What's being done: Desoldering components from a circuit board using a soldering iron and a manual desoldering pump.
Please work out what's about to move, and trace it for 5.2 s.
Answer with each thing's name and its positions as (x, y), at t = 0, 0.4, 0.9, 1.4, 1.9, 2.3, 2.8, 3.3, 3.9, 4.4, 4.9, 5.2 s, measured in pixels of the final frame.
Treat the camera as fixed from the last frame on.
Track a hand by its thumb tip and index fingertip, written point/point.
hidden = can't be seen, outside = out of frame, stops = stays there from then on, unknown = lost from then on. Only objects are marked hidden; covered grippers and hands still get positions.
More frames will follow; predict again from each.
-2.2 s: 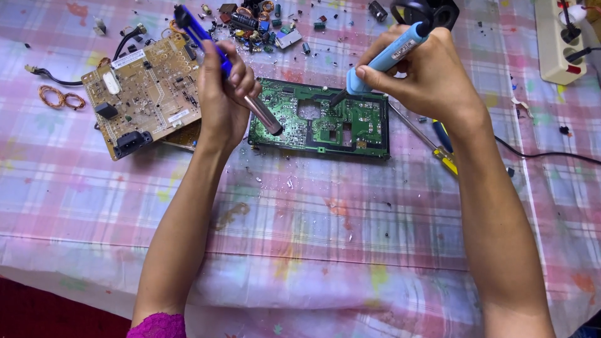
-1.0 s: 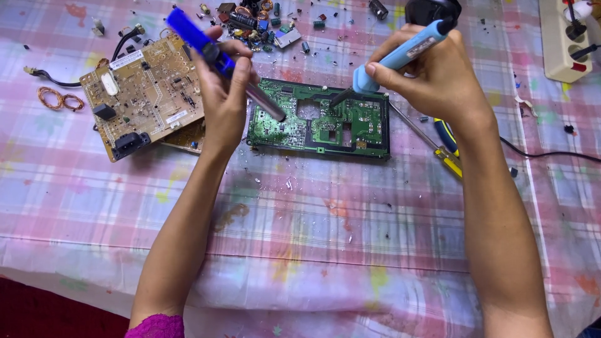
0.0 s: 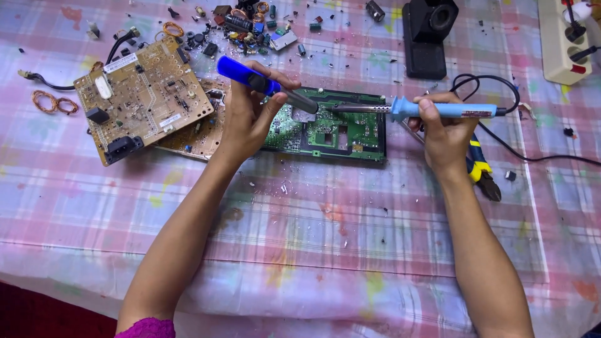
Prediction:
light blue soldering iron: (413, 110) (417, 107) (414, 108) (414, 109) (388, 148) (387, 148) (411, 123) (412, 122) (402, 134) (406, 133) (414, 124) (415, 122)
right hand: (423, 99)/(419, 104) (429, 97)/(425, 100) (425, 96)/(420, 101) (423, 99)/(421, 105) (385, 147)/(389, 148) (387, 149)/(391, 149) (424, 115)/(420, 119) (425, 114)/(423, 119) (408, 128)/(407, 130) (410, 125)/(409, 126) (424, 113)/(420, 118) (425, 113)/(420, 119)

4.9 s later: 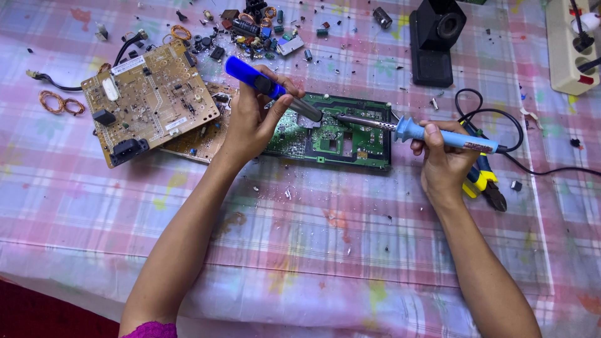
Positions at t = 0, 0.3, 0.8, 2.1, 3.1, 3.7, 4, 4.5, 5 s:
light blue soldering iron: (419, 132) (419, 130) (409, 81) (389, 59) (459, 86) (420, 108) stops
blue and silver desoldering pump: (276, 91) (276, 92) (275, 91) (275, 94) (315, 77) (258, 85) (279, 96) stops
left hand: (290, 95)/(277, 77) (290, 96)/(280, 80) (289, 95)/(278, 81) (287, 95)/(277, 81) (328, 90)/(322, 54) (274, 83)/(258, 69) (293, 98)/(282, 84) stops
right hand: (429, 122)/(425, 127) (430, 122)/(425, 128) (406, 70)/(408, 75) (385, 48)/(390, 54) (473, 71)/(472, 86) (429, 92)/(425, 100) (429, 93)/(426, 102) (426, 93)/(424, 101) (432, 92)/(428, 101)

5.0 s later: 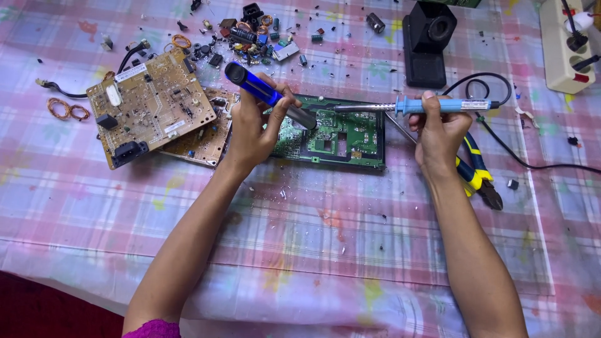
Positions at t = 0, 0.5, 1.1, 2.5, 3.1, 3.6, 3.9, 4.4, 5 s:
light blue soldering iron: (415, 106) (413, 108) (426, 107) (374, 61) (423, 109) (423, 108) (422, 108) (387, 66) (379, 52)
left hand: (285, 98)/(275, 85) (284, 96)/(274, 84) (284, 95)/(272, 82) (287, 97)/(277, 84) (284, 93)/(274, 82) (283, 94)/(273, 81) (283, 93)/(273, 81) (284, 92)/(274, 81) (275, 92)/(265, 79)
right hand: (425, 93)/(421, 102) (422, 93)/(417, 102) (434, 91)/(432, 101) (364, 53)/(367, 57) (429, 94)/(427, 103) (432, 91)/(431, 100) (430, 90)/(429, 100) (374, 66)/(378, 63) (362, 50)/(379, 46)

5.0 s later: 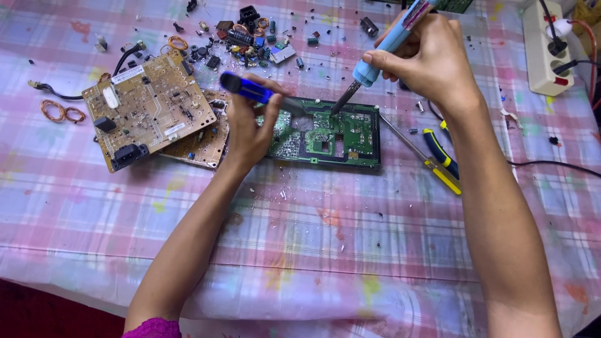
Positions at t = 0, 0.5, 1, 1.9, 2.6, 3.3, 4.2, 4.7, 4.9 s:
light blue soldering iron: (377, 58) (377, 68) (376, 63) (377, 64) (413, 90) (415, 104) (415, 104) (422, 101) (430, 108)
blue and silver desoldering pump: (266, 96) (230, 94) (231, 105) (227, 94) (258, 96) (283, 102) (282, 102) (263, 103) (250, 90)
green circuit board: (314, 132) (314, 132) (314, 132) (314, 132) (314, 132) (314, 132) (314, 132) (316, 135) (321, 145)
left hand: (277, 96)/(267, 83) (201, 80)/(237, 90) (176, 84)/(226, 116) (232, 96)/(228, 86) (276, 99)/(248, 68) (294, 107)/(279, 89) (293, 106)/(278, 88) (279, 106)/(271, 82) (271, 90)/(259, 65)
right hand: (361, 56)/(378, 52) (364, 75)/(369, 62) (362, 63)/(370, 56) (362, 63)/(367, 59) (412, 78)/(415, 81) (424, 88)/(423, 96) (424, 88)/(424, 96) (432, 87)/(429, 95) (438, 95)/(438, 103)

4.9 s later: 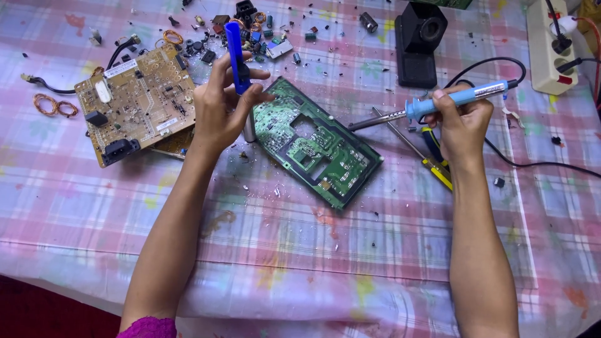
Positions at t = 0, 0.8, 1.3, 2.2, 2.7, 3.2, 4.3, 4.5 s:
light blue soldering iron: (428, 106) (448, 120) (423, 123) (411, 129) (399, 118) (397, 118) (348, 91) (353, 106)
blue and silver desoldering pump: (241, 84) (251, 88) (218, 69) (323, 42) (246, 82) (261, 97) (244, 77) (238, 61)
green circuit board: (315, 143) (324, 135) (298, 122) (326, 121) (319, 124) stops
left hand: (263, 84)/(250, 58) (268, 86)/(253, 72) (233, 65)/(214, 50) (337, 42)/(333, 22) (256, 81)/(243, 65) (275, 101)/(262, 83) (255, 77)/(245, 60) (253, 58)/(235, 41)
right hand: (437, 92)/(437, 100) (454, 105)/(452, 113) (427, 109)/(427, 116) (413, 116)/(415, 121) (410, 105)/(411, 113) (408, 105)/(411, 113) (334, 90)/(344, 91) (335, 107)/(343, 111)

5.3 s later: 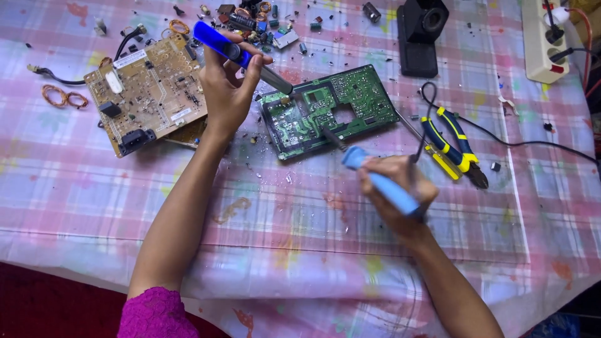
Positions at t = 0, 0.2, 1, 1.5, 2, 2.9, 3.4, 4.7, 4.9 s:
light blue soldering iron: (367, 168) (394, 151) (403, 122) (401, 96) (406, 98) (404, 100) (400, 98) (387, 90) (386, 84)
blue and silver desoldering pump: (246, 59) (249, 61) (260, 69) (268, 74) (267, 73) (267, 73) (267, 72) (264, 71) (268, 75)
left hand: (258, 56)/(243, 41) (261, 58)/(245, 42) (274, 65)/(262, 50) (280, 72)/(270, 57) (280, 72)/(268, 55) (280, 70)/(268, 55) (280, 70)/(268, 55) (277, 69)/(264, 54) (283, 74)/(271, 57)
right hand: (362, 172)/(370, 166) (398, 147)/(402, 149) (416, 110)/(415, 118) (409, 80)/(408, 88) (416, 82)/(417, 93) (414, 84)/(413, 93) (407, 81)/(409, 93) (375, 92)/(380, 89) (374, 78)/(382, 78)

